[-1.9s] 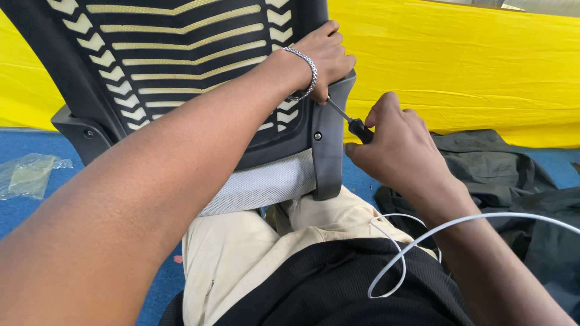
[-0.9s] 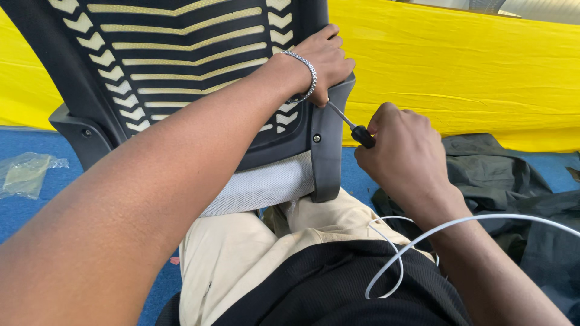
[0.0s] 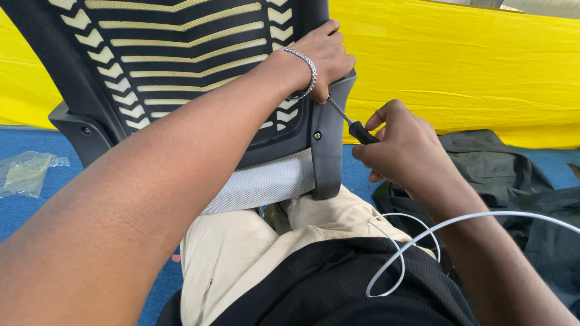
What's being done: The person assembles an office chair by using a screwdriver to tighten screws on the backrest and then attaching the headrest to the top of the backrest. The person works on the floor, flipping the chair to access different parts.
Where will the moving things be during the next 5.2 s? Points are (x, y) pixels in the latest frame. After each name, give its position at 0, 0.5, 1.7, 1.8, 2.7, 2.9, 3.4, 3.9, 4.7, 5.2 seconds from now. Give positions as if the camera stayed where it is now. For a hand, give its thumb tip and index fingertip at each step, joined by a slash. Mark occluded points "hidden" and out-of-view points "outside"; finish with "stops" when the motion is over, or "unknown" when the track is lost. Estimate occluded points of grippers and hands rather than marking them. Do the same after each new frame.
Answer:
black-handled screwdriver: (356, 129) (359, 123) (363, 127) (362, 127) (364, 124) (362, 121) (354, 115) (360, 124) (355, 125) (353, 121)
right hand: (357, 153)/(376, 132) (363, 126)/(369, 126) (367, 143)/(385, 129) (368, 143)/(387, 131) (372, 137)/(383, 122) (367, 134)/(376, 123) (368, 115)/(375, 119) (366, 139)/(376, 124) (356, 153)/(373, 128) (361, 138)/(354, 121)

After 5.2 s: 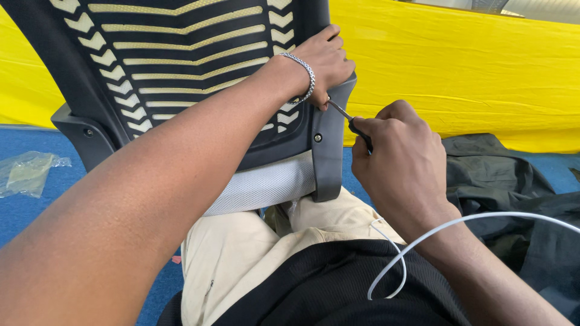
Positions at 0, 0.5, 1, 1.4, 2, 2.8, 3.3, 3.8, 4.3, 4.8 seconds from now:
black-handled screwdriver: (354, 124) (361, 121) (359, 126) (360, 125) (361, 130) (339, 115) (353, 127) (359, 133) (367, 130) (362, 137)
left hand: (322, 110)/(331, 73) (321, 109)/(331, 73) (320, 109)/(329, 74) (320, 110)/(329, 74) (319, 100)/(330, 75) (323, 101)/(332, 79) (318, 99)/(326, 79) (317, 104)/(324, 77) (319, 110)/(316, 73) (313, 113)/(343, 65)
right hand: (362, 141)/(355, 124) (369, 132)/(392, 126) (360, 136)/(370, 132) (366, 140)/(378, 120) (367, 149)/(370, 126) (353, 152)/(355, 149) (365, 130)/(363, 133) (365, 142)/(367, 138) (370, 152)/(380, 127) (364, 156)/(374, 133)

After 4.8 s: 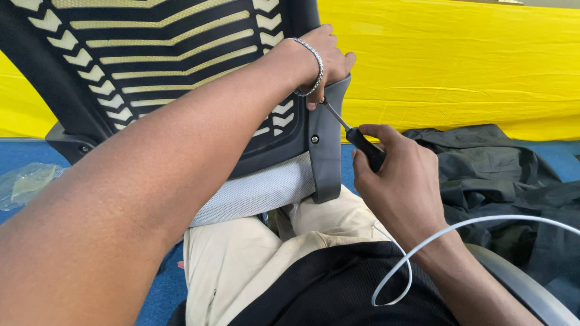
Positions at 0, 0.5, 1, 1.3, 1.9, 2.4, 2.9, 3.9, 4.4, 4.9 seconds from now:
black-handled screwdriver: (353, 135) (355, 130) (355, 130) (350, 133) (351, 132) (350, 130) (351, 129) (348, 124) (353, 139) (358, 137)
left hand: (305, 111)/(334, 61) (313, 107)/(317, 75) (322, 103)/(321, 73) (318, 101)/(321, 72) (314, 103)/(317, 76) (316, 99)/(321, 71) (317, 99)/(322, 72) (319, 104)/(326, 80) (321, 100)/(330, 80) (320, 93)/(328, 65)
right hand: (356, 154)/(366, 130) (358, 149)/(367, 124) (363, 138)/(364, 133) (358, 138)/(356, 135) (363, 136)/(358, 135) (359, 135)/(355, 132) (357, 155)/(363, 124) (355, 129)/(344, 123) (354, 158)/(356, 154) (361, 154)/(371, 144)

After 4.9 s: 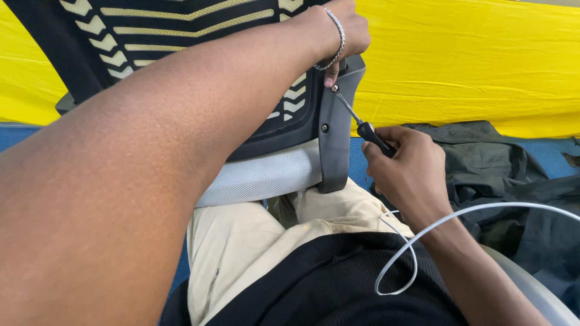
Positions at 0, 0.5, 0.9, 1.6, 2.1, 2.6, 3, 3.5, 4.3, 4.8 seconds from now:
black-handled screwdriver: (364, 129) (361, 128) (358, 127) (354, 118) (347, 115) (352, 115) (354, 114) (361, 116) (351, 108) (354, 127)
right hand: (368, 146)/(376, 137) (368, 136)/(373, 124) (365, 131)/(364, 127) (345, 147)/(361, 104) (352, 143)/(353, 116) (361, 118)/(363, 116) (372, 115)/(361, 119) (364, 131)/(375, 106) (368, 107)/(368, 107) (356, 130)/(359, 132)

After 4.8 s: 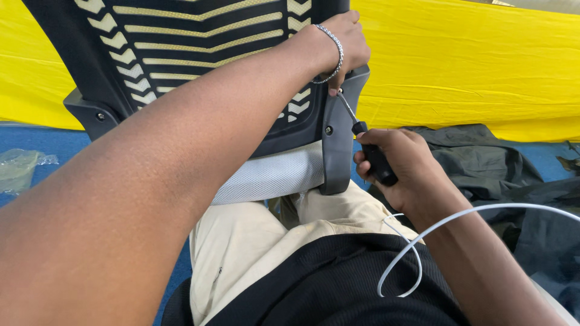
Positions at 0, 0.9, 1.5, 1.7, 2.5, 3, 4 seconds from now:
black-handled screwdriver: (361, 130) (359, 115) (358, 123) (358, 125) (355, 122) (359, 112) (363, 124)
right hand: (362, 134)/(365, 136) (363, 117)/(364, 140) (372, 116)/(352, 119) (350, 134)/(357, 133) (358, 135)/(363, 146) (364, 128)/(379, 128) (367, 119)/(358, 130)

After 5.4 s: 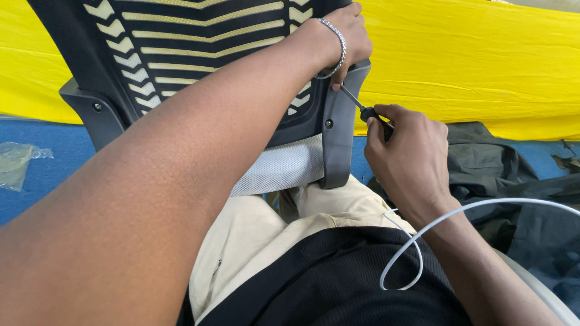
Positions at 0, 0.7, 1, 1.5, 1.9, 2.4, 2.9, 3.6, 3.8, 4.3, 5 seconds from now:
black-handled screwdriver: (368, 114) (368, 107) (367, 114) (359, 116) (362, 120) (364, 117) (358, 115) (363, 113) (362, 119) (363, 113) (355, 150)
left hand: (332, 91)/(338, 60) (332, 88)/(341, 64) (329, 91)/(337, 66) (328, 88)/(336, 64) (327, 87)/(336, 63) (329, 89)/(338, 66) (331, 89)/(341, 65) (327, 87)/(338, 69) (327, 86)/(337, 68) (327, 83)/(336, 71) (328, 114)/(350, 65)
right hand: (371, 118)/(375, 107) (371, 122)/(378, 122) (370, 127)/(381, 125) (374, 114)/(381, 123) (363, 122)/(364, 126) (369, 141)/(369, 128) (365, 137)/(369, 134) (370, 124)/(366, 134) (372, 125)/(370, 127) (382, 116)/(357, 106) (327, 145)/(335, 155)

